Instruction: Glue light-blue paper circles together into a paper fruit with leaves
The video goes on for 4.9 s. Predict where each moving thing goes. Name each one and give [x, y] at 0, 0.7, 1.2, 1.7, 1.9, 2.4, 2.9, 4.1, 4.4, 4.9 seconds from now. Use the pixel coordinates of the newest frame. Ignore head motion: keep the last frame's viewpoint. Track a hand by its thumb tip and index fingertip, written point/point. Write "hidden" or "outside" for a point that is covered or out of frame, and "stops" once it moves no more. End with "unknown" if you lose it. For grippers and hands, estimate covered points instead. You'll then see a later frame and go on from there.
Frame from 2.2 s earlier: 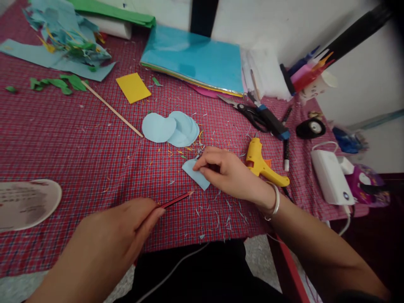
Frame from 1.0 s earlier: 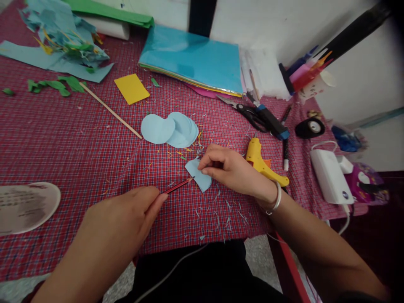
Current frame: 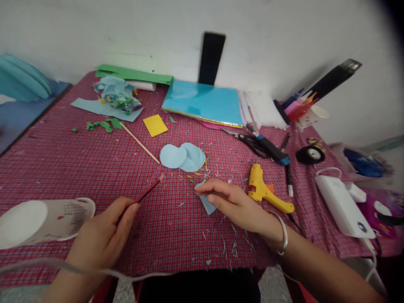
red pencil: [145, 194] [92, 186] [174, 175] [197, 166] [207, 174] [198, 154] [186, 171] [199, 183] [191, 174] [211, 184]
stack of folded light-blue paper circles: [206, 199] [206, 199] [206, 199] [206, 199] [206, 199] [206, 199] [206, 199] [213, 191] stops
light-blue paper circle: [172, 156] [164, 168] [226, 194] [230, 186] [229, 200] [236, 178] [234, 198] [237, 203] [240, 202] [234, 217]
left hand: [138, 208]/[136, 215] [125, 192]/[137, 198] [212, 196]/[202, 200] [217, 176]/[211, 187] [227, 190]/[219, 197] [215, 180]/[210, 165] [194, 183]/[196, 192] [207, 193]/[210, 185] [200, 186]/[198, 194] [213, 197]/[204, 196]
right hand: [209, 198]/[198, 193] [184, 163]/[172, 168] [237, 193]/[226, 188] [240, 178]/[237, 182] [236, 186]/[228, 193] [236, 180]/[239, 184] [229, 194]/[229, 197] [233, 198]/[226, 196] [236, 199]/[234, 202] [235, 224]/[230, 217]

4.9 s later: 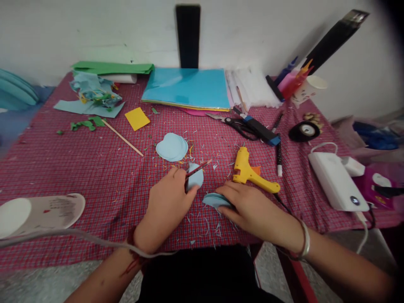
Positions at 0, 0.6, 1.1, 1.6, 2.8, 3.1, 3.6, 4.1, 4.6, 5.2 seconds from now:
red pencil: [194, 171] [189, 192] [117, 232] [192, 238] [203, 218] [199, 217] [206, 240] [175, 219] [177, 233] [184, 222]
stack of folded light-blue paper circles: [196, 176] [206, 184] [217, 234] [226, 273] [212, 276] [212, 273] [216, 269] [202, 255] [205, 271] [207, 260]
left hand: [196, 184]/[187, 183] [197, 190]/[193, 183] [197, 229]/[184, 228] [215, 276]/[204, 264] [216, 255]/[226, 225] [218, 254]/[222, 220] [220, 255]/[223, 253] [202, 229]/[191, 246] [204, 246]/[196, 253] [194, 243]/[213, 230]
right hand: [218, 207]/[213, 201] [229, 200]/[229, 172] [248, 262]/[240, 227] [245, 289]/[238, 272] [240, 297]/outside [238, 298]/outside [230, 275]/[225, 290] [226, 295]/outside [219, 288]/[218, 288] [225, 270]/[228, 281]

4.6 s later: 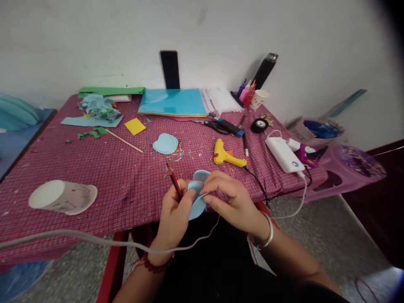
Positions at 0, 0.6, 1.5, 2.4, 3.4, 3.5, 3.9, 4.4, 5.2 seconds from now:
red pencil: [176, 184] [180, 178] [185, 191] [169, 197] [168, 198] [169, 200] [168, 199] [171, 191] hidden
stack of folded light-blue paper circles: [196, 200] [197, 196] [199, 196] [192, 199] [197, 207] [197, 208] [198, 209] [204, 219] [201, 208]
left hand: [194, 188]/[190, 197] [187, 184]/[200, 184] [190, 194]/[200, 189] [185, 186]/[191, 197] [186, 191]/[196, 184] [187, 193]/[196, 185] [190, 194]/[195, 187] [199, 204]/[204, 192] [212, 215]/[212, 194]
right hand: [203, 198]/[203, 199] [207, 193]/[209, 197] [205, 193]/[205, 197] [201, 212]/[202, 215] [198, 195]/[205, 202] [198, 195]/[205, 202] [201, 196]/[199, 189] [207, 198]/[201, 195] [214, 201]/[203, 200]

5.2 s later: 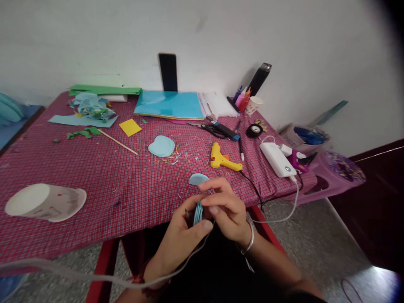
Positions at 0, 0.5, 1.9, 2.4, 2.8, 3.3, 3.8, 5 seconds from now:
stack of folded light-blue paper circles: [198, 214] [198, 213] [200, 219] [198, 216] [198, 214] [204, 216] [201, 198] [198, 216]
right hand: [212, 206]/[201, 206] [205, 210]/[203, 210] [206, 207]/[202, 210] [205, 205]/[201, 208] [204, 207]/[203, 210] [207, 209]/[208, 214] [207, 199]/[204, 204] [209, 211]/[205, 218]

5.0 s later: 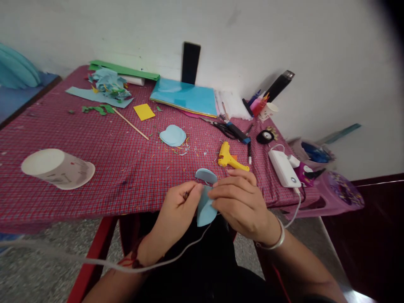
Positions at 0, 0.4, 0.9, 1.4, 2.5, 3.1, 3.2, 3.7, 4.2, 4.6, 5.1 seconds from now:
stack of folded light-blue paper circles: [206, 207] [204, 207] [204, 207] [201, 214] [206, 209] [205, 201] [207, 199] [207, 197] [207, 198] [206, 205] [205, 197]
left hand: [204, 185]/[198, 206] [205, 188]/[202, 202] [201, 187]/[200, 198] [200, 194]/[197, 208] [199, 198]/[200, 204] [202, 198]/[201, 206] [201, 198]/[201, 208] [201, 198]/[201, 199] [204, 198]/[204, 202] [199, 198]/[200, 202] [206, 204]/[202, 211]
right hand: [218, 204]/[213, 209] [219, 206]/[213, 212] [219, 209]/[212, 217] [212, 214]/[206, 216] [215, 210]/[210, 217] [213, 198]/[211, 196] [215, 195]/[212, 194] [211, 191]/[211, 194] [210, 191]/[211, 194] [209, 193]/[209, 195] [209, 189]/[215, 200]

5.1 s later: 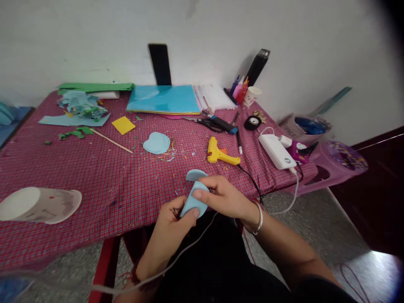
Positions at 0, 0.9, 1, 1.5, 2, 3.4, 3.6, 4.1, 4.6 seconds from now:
stack of folded light-blue paper circles: [196, 200] [188, 204] [188, 203] [167, 176] [180, 176] stops
light-blue paper circle: [196, 175] [196, 175] [196, 175] [197, 175] [186, 177] [183, 180] [179, 181] [178, 183] [151, 181]
left hand: [197, 207]/[195, 216] [196, 212]/[196, 210] [194, 209]/[194, 204] [170, 169]/[164, 159] [185, 183]/[184, 185] [172, 179]/[176, 183] [181, 188]/[177, 185] [180, 189]/[176, 189] [145, 180]/[139, 187]
right hand: [192, 195]/[203, 203] [190, 198]/[203, 204] [188, 200]/[203, 204] [202, 176]/[203, 173] [192, 180]/[195, 185] [184, 205]/[191, 191] [182, 199]/[188, 191] [181, 211]/[188, 193] [200, 170]/[205, 174]

